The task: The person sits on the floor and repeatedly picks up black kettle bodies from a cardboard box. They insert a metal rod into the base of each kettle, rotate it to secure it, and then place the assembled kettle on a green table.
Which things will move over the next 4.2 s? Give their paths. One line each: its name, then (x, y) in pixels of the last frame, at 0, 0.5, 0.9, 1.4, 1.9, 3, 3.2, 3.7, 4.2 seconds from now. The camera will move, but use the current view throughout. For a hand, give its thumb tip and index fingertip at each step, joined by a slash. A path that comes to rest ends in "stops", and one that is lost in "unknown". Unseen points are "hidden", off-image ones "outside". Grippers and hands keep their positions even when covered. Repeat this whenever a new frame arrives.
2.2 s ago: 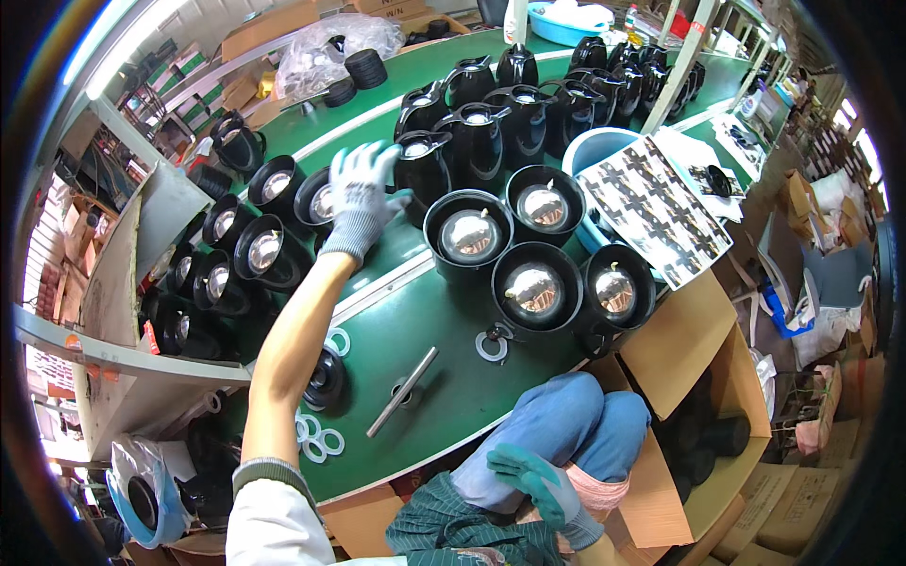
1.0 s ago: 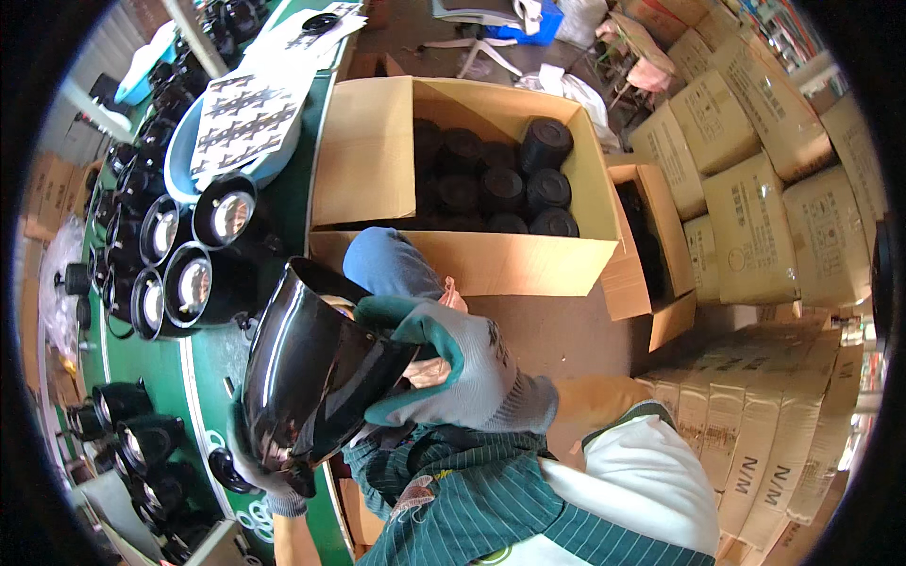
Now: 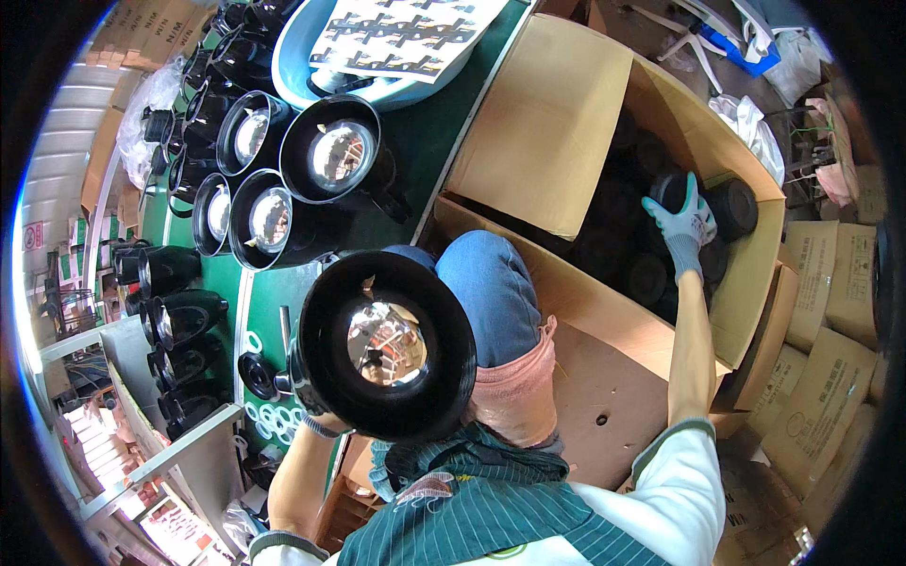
black kettle body: (382, 347) (374, 413) (359, 455) (327, 444) (300, 460) (298, 443) (291, 470) (353, 452) (414, 464)
round black base cap: (674, 191) (453, 463) (419, 527) (329, 510) (328, 475) (297, 508) (300, 517) (383, 495) (412, 443)
left hand: (347, 344)/(353, 324) (353, 361)/(361, 343) (330, 396)/(318, 373) (310, 385)/(295, 363) (285, 415)/(267, 406) (312, 388)/(308, 367) (285, 397)/(271, 379) (341, 396)/(328, 365) (309, 343)/(289, 327)
right hand: (649, 203)/(692, 175) (477, 494)/(440, 407) (443, 540)/(456, 367) (376, 502)/(375, 376) (403, 504)/(383, 366) (394, 515)/(333, 434) (341, 496)/(336, 359) (428, 463)/(420, 351) (446, 461)/(408, 352)

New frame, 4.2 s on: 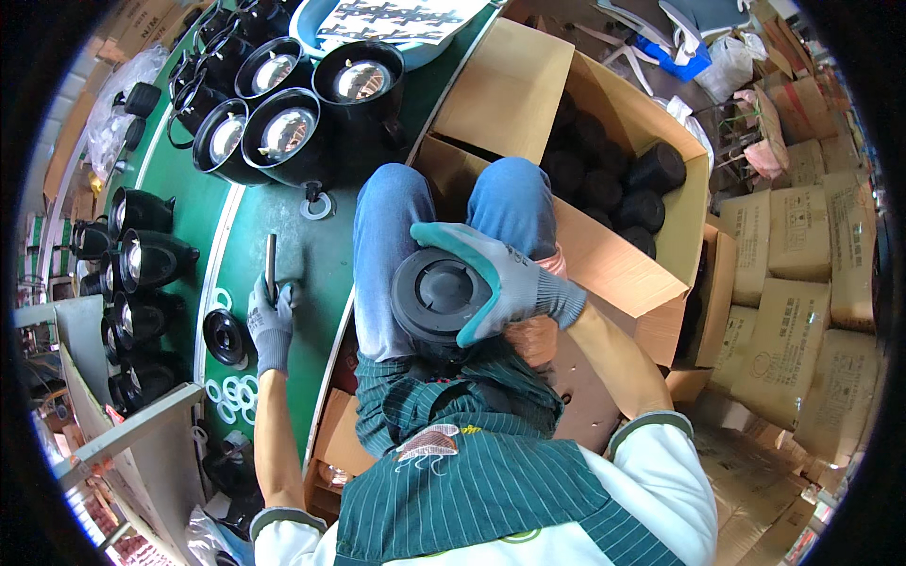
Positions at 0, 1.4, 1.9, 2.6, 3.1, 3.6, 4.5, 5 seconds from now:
black kettle body: (442, 323) (426, 327) (426, 327) (430, 346) (427, 348) (261, 295) (175, 128) (175, 128)
black kettle body: (142, 212) (142, 212) (142, 212) (142, 212) (142, 212) (142, 212) (137, 198) (74, 189)
round black base cap: (440, 293) (423, 314) (423, 314) (431, 312) (431, 315) (311, 207) hidden hidden
metal T-handle wrench: (273, 280) (406, 272) (414, 284) (262, 279) (265, 305) (252, 289) stops
left hand: (287, 288)/(266, 274) (475, 367)/(396, 236) (362, 259)/(331, 190) (271, 290)/(282, 290) (288, 315)/(256, 309) (255, 367)/(202, 343) (136, 200)/(134, 197) (80, 242)/(71, 223)
right hand: (463, 344)/(423, 224) (397, 246)/(367, 229) (489, 277)/(449, 274) (451, 384)/(435, 310) (433, 377)/(427, 325) (357, 220)/(329, 201) (420, 224)/(406, 234) (307, 218)/(296, 171)

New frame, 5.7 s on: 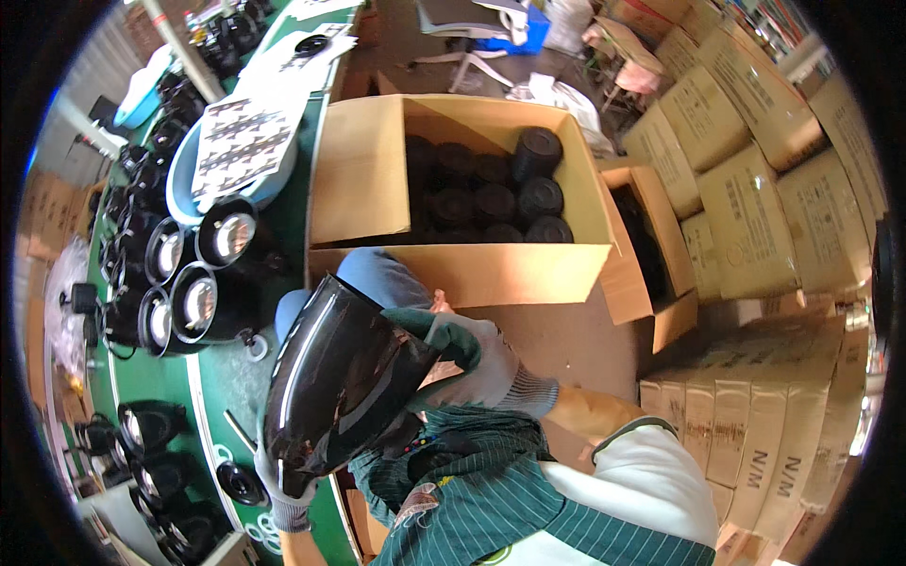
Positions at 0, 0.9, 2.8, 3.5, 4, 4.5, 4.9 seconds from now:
black kettle body: (337, 379) (295, 424) (348, 411) (345, 398) (331, 386) (316, 384) (343, 372)
round black base cap: hidden hidden (423, 351) (406, 334) (386, 323) (347, 334) (397, 304)
left hand: (309, 456)/(273, 422) (292, 398)/(285, 385) (280, 436)/(263, 415) (272, 434)/(263, 418) (262, 431)/(245, 411) (265, 424)/(253, 401) (283, 408)/(259, 386)
right hand: (419, 405)/(401, 316) (487, 249)/(508, 204) (396, 399)/(353, 337) (393, 405)/(347, 311) (366, 379)/(332, 296) (358, 413)/(302, 336) (389, 334)/(373, 288)

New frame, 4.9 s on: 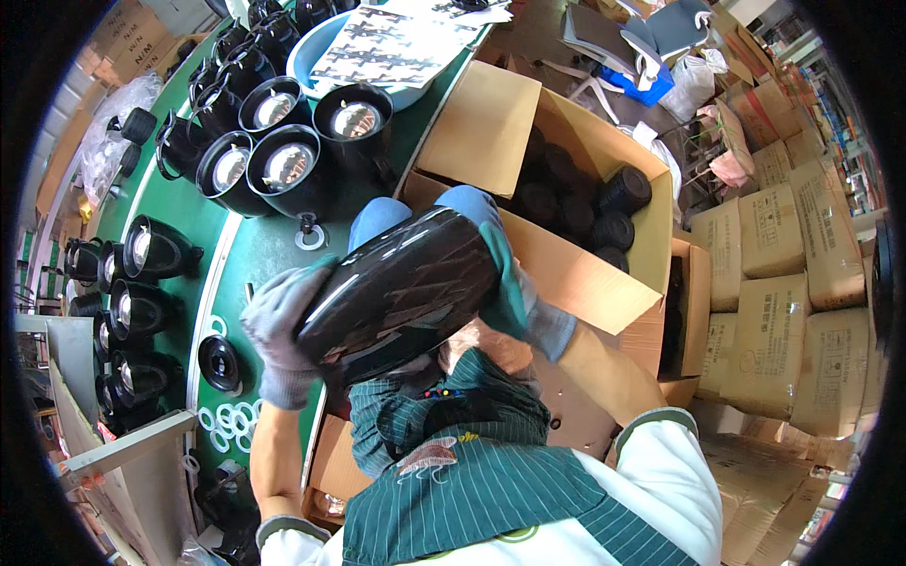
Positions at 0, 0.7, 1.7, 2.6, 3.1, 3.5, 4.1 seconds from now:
black kettle body: (396, 297) (429, 348) (427, 367) stops
round black base cap: (481, 255) (421, 314) (420, 347) stops
metal T-handle wrench: (249, 294) (261, 310) (429, 310) (411, 280) (416, 306) (420, 322) (406, 307)
left hand: (338, 301)/(324, 269) (284, 310)/(262, 299) (395, 289)/(389, 255) (421, 291)/(390, 264) (439, 327)/(388, 304) (424, 366)/(421, 301) (397, 365)/(421, 271)
right hand: (476, 275)/(475, 228) (428, 319)/(429, 239) (468, 248)/(428, 239) (438, 367)/(375, 358) (399, 286)/(386, 270) (428, 296)/(438, 287) (414, 308)/(445, 293)

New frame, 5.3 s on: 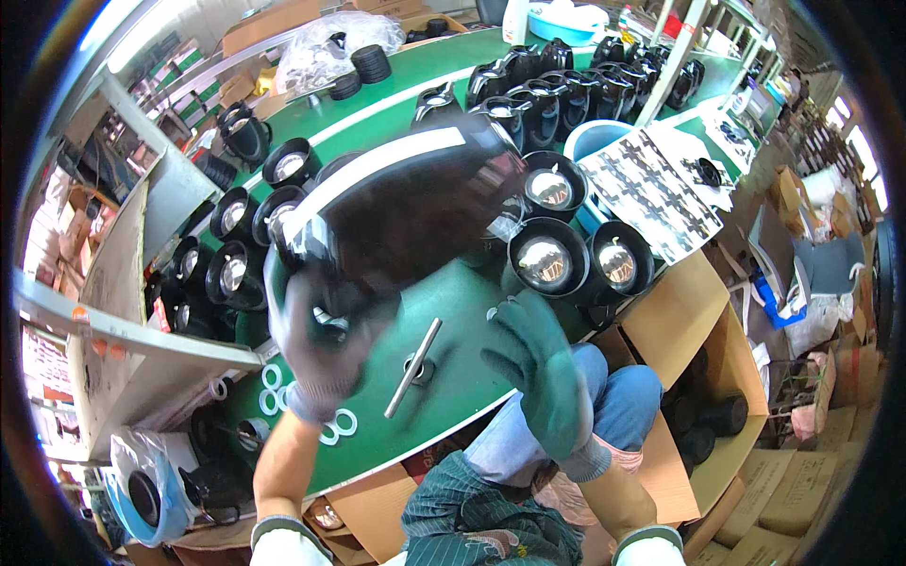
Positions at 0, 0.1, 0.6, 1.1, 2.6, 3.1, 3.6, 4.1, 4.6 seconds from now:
black kettle body: (396, 205) (409, 127) (463, 151) stops
black kettle body: (278, 219) (278, 219) (278, 219) (414, 258) (464, 424) (545, 422) (584, 468) (591, 473) (608, 477)
round black base cap: (507, 158) (480, 126) hidden hidden hidden hidden hidden hidden hidden
round black base cap: hidden hidden hidden hidden hidden (681, 453) (651, 498) (655, 498) (657, 473)
left hand: (389, 303)/(340, 257) (396, 201)/(359, 160) (416, 188)/(409, 144) (363, 311)/(372, 276) (466, 407)/(461, 381) (521, 401)/(535, 393) (503, 423)/(515, 413) (506, 432)/(522, 406) (526, 424)/(531, 394)
right hand: (570, 351)/(528, 310) (557, 380)/(517, 341) (552, 428)/(535, 405) (532, 446)/(547, 387) (658, 472)/(700, 457) (651, 507)/(706, 404) (608, 553)/(682, 444) (603, 555)/(683, 453) (617, 532)/(673, 422)

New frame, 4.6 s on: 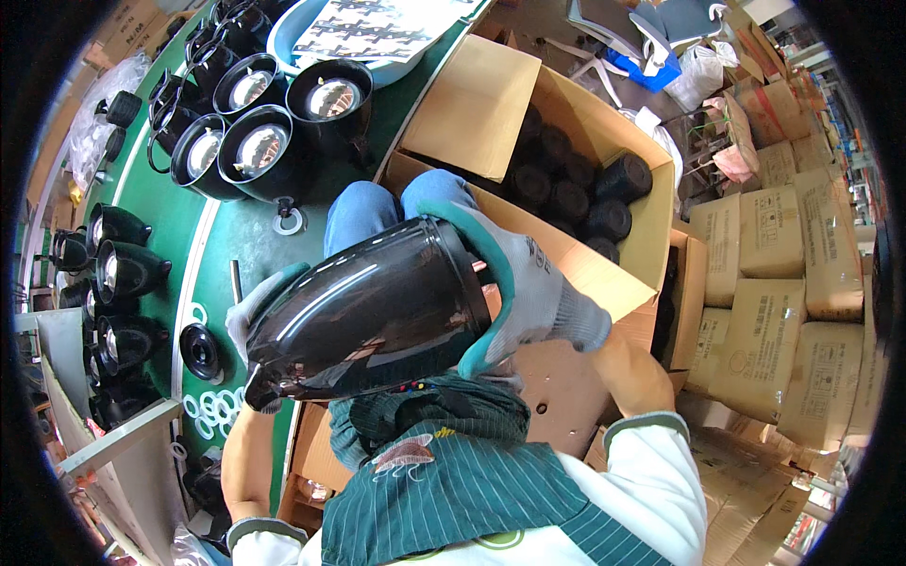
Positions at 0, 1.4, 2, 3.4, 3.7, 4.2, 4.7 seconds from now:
black kettle body: (365, 314) (347, 311) (338, 307) (337, 338) (316, 373) (329, 311) (330, 311)
round black base cap: (462, 276) (448, 292) (440, 232) (431, 280) (399, 391) (428, 271) (419, 278)
left hand: (299, 303)/(295, 272) (295, 337)/(298, 291) (273, 309)/(255, 283) (283, 327)/(276, 296) (318, 340)/(335, 317) (271, 312)/(268, 278) (279, 311)/(276, 279)
right hand: (469, 375)/(436, 204) (455, 374)/(442, 227) (470, 252)/(423, 198) (417, 329)/(402, 209) (415, 481)/(343, 415) (426, 336)/(428, 249) (436, 330)/(419, 205)

